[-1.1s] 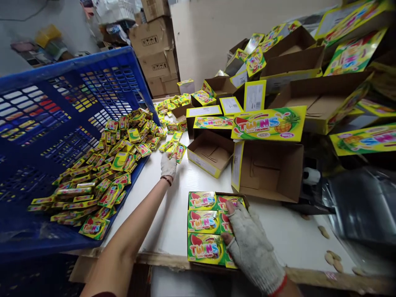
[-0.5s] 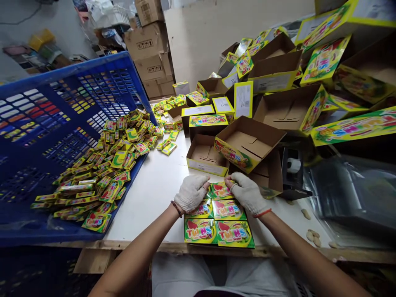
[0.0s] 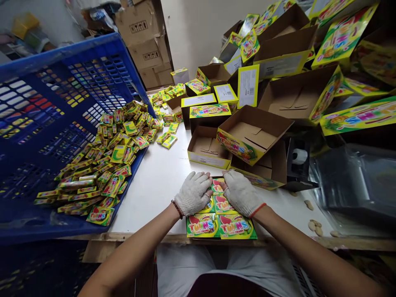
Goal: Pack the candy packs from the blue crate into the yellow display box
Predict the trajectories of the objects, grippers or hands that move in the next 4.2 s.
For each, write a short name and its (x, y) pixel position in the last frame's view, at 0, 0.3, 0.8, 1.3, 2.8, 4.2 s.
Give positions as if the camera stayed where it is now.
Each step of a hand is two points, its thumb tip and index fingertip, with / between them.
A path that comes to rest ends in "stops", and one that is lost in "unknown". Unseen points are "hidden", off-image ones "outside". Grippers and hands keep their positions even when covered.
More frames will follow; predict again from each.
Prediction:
clear plastic lid: hidden hidden hidden hidden (353, 145) (216, 208)
left hand: (211, 193)/(215, 183) (217, 202)/(218, 185) (218, 248)/(224, 230) (216, 221)/(218, 221) (203, 189)/(204, 175) (238, 199)/(238, 185)
right hand: (221, 181)/(222, 173) (220, 183)/(223, 172) (225, 199)/(225, 183) (206, 197)/(202, 182) outside/(374, 169) (239, 191)/(233, 191)

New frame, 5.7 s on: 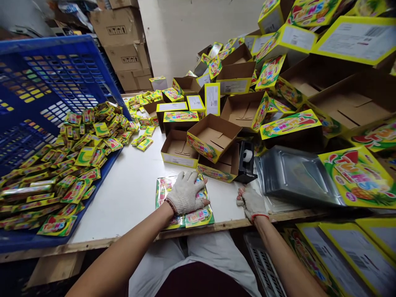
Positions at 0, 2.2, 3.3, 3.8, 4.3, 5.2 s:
yellow display box filled with candy packs: (184, 202) (186, 195) (185, 196) (188, 197) (188, 197) (160, 191)
clear plastic lid: (184, 200) (186, 194) (185, 194) (187, 195) (187, 196) (158, 190)
left hand: (209, 203)/(206, 181) (174, 225)/(181, 221) (180, 220)/(183, 221) (161, 198)/(160, 200) (160, 202)/(161, 186) (153, 225)/(159, 216)
right hand: (235, 185)/(240, 191) (224, 201)/(228, 211) (228, 197)/(231, 207) (251, 172)/(253, 179) unknown

